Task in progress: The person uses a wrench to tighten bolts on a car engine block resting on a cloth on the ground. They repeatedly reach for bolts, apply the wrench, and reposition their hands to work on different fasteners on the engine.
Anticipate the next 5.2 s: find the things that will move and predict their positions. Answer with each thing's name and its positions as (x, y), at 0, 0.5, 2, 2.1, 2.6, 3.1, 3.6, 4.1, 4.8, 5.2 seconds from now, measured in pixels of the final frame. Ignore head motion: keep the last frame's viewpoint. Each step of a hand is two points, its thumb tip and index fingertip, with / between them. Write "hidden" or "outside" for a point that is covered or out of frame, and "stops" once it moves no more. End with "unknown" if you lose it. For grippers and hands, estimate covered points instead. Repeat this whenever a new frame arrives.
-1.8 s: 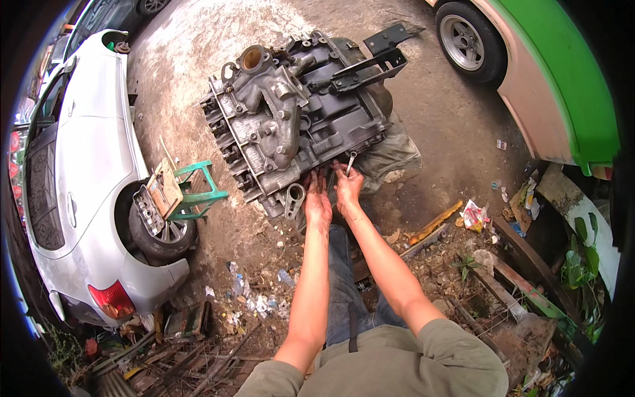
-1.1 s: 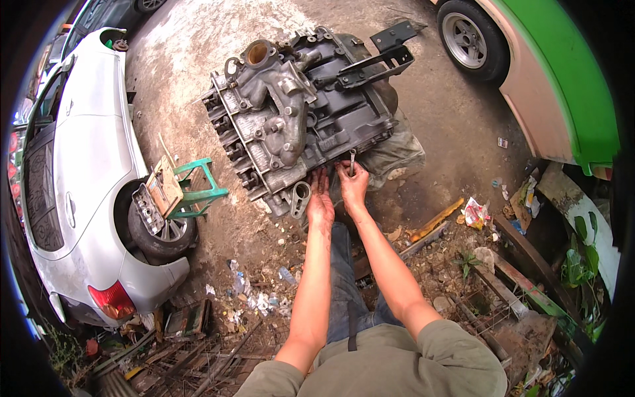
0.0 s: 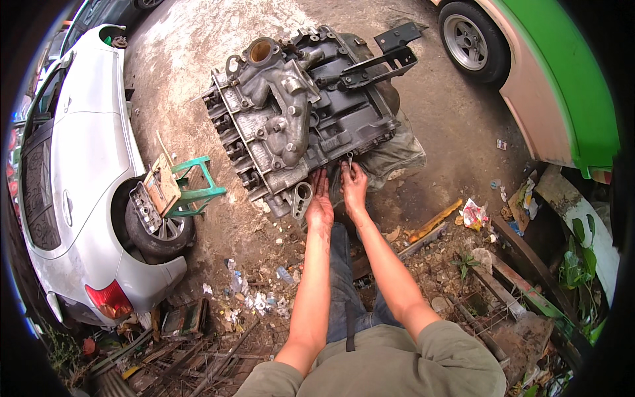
small silver wrench: (350, 165) (355, 167) (344, 170) (345, 169) (329, 175) (338, 182) (342, 173) (340, 172) (347, 180) (344, 175)
left hand: (310, 181)/(312, 171) (328, 191)/(330, 185) (303, 170)/(312, 140) (297, 174)/(307, 145) (291, 170)/(302, 145) stops
right hand: (344, 163)/(341, 168) (356, 168)/(347, 171) (344, 164)/(343, 160) (344, 162)/(344, 159) (338, 167)/(336, 164) (342, 174)/(347, 169) (343, 170)/(349, 162) (343, 170)/(347, 161) (350, 163)/(344, 165) (344, 175)/(347, 168)

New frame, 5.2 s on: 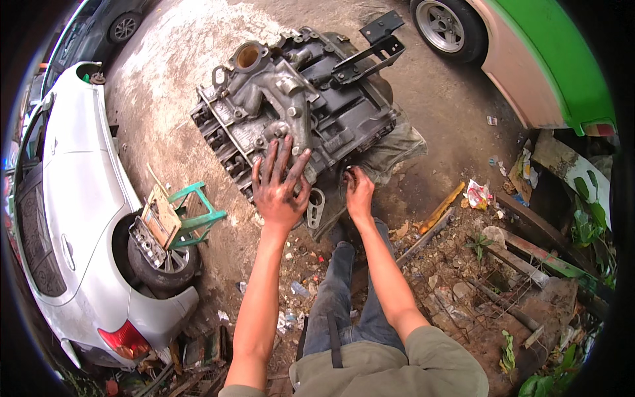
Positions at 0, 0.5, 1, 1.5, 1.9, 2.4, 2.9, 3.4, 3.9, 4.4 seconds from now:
small silver wrench: (348, 177) (345, 171) (334, 177) (346, 175) (349, 171) (337, 179) (347, 176) (348, 172) (349, 188) (348, 172)
right hand: (348, 176)/(350, 169) (344, 166)/(344, 162) (339, 168)/(334, 171) (347, 168)/(342, 169) (347, 163)/(342, 163) (345, 172)/(339, 170) (348, 174)/(349, 167) (350, 174)/(350, 160) (351, 168)/(345, 173) (350, 178)/(350, 163)

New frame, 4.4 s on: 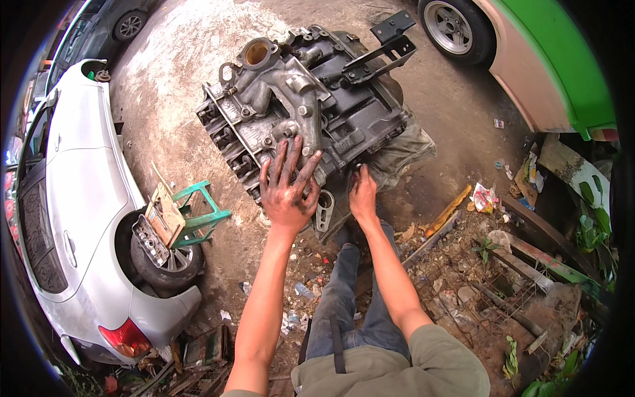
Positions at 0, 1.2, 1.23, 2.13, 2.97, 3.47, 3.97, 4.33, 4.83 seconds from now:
right hand: (359, 179)/(359, 165) (357, 169)/(359, 162) (356, 169)/(361, 159) (350, 174)/(350, 170) (354, 176)/(354, 170) (355, 171)/(357, 161) (358, 165)/(348, 170) (355, 174)/(352, 173) (352, 173)/(352, 168)

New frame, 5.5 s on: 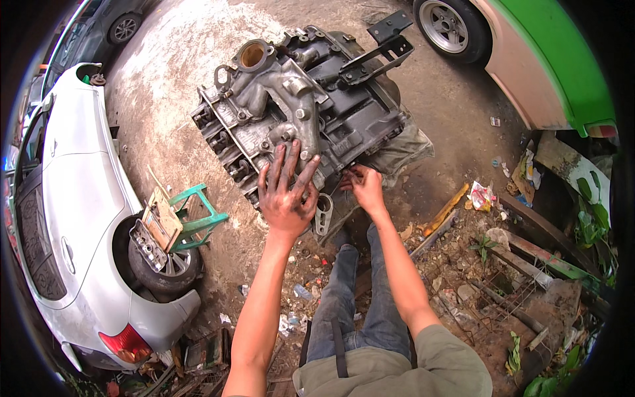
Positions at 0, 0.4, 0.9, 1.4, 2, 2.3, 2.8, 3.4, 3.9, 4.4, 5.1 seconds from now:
right hand: (344, 175)/(344, 173) (353, 176)/(348, 179) (353, 173)/(356, 168) (356, 173)/(358, 166) (356, 172)/(358, 165) (346, 173)/(342, 173) (351, 174)/(351, 175) (354, 172)/(357, 165) (346, 174)/(342, 173) (348, 176)/(346, 175) (354, 172)/(355, 166)

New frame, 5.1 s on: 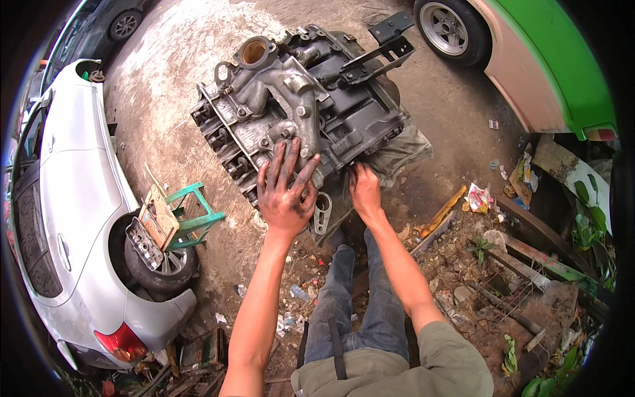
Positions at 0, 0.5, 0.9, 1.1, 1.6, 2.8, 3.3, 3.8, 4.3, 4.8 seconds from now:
small silver wrench: (352, 172) (353, 172) (345, 182) (346, 186) (352, 174) (348, 198) (289, 261) (219, 292) (188, 284) (156, 247)
left hand: (303, 182)/(318, 155) (303, 182)/(318, 155) (303, 182)/(318, 155) (304, 182)/(318, 155) (304, 183)/(318, 154) (305, 206)/(306, 174) (261, 301)/(231, 294) (224, 332)/(209, 328) (188, 323)/(177, 317) (148, 280)/(150, 274)
right hand: (352, 172)/(354, 166) (352, 172)/(353, 168) (353, 166)/(346, 169) (358, 170)/(350, 173) (352, 173)/(354, 167) (347, 189)/(345, 194) (276, 249)/(281, 250) (211, 293)/(219, 293) (179, 280)/(187, 282) (148, 240)/(154, 244)

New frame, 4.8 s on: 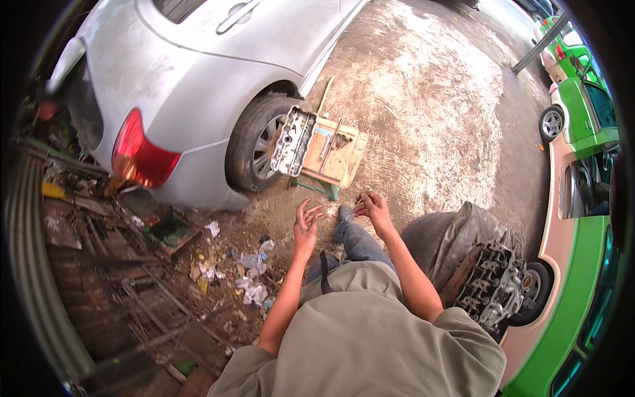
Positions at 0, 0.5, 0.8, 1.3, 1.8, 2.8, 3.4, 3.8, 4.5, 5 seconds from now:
small silver wrench: (359, 205) (353, 166) (346, 166) (347, 166) (345, 158) (402, 277) (413, 339) (442, 347) (455, 350) (451, 327)
small dark bolt: hidden hidden hidden (329, 155) (334, 144) (408, 246) (428, 329) (446, 342) (455, 344) (454, 319)
left hand: (320, 212)/(310, 199) (331, 158)/(333, 153) (330, 162)/(333, 155) (332, 159)/(331, 156) (336, 147)/(334, 142) (407, 249)/(411, 245) (425, 331)/(432, 328) (443, 341)/(449, 344) (449, 344)/(459, 344) (463, 324)/(482, 314)
right hand: (362, 193)/(358, 200) (357, 154)/(354, 161) (350, 158)/(347, 163) (351, 158)/(348, 163) (353, 147)/(349, 154) (412, 279)/(405, 274) (425, 344)/(420, 338) (446, 345)/(444, 342) (452, 347)/(453, 345) (453, 321)/(453, 318)

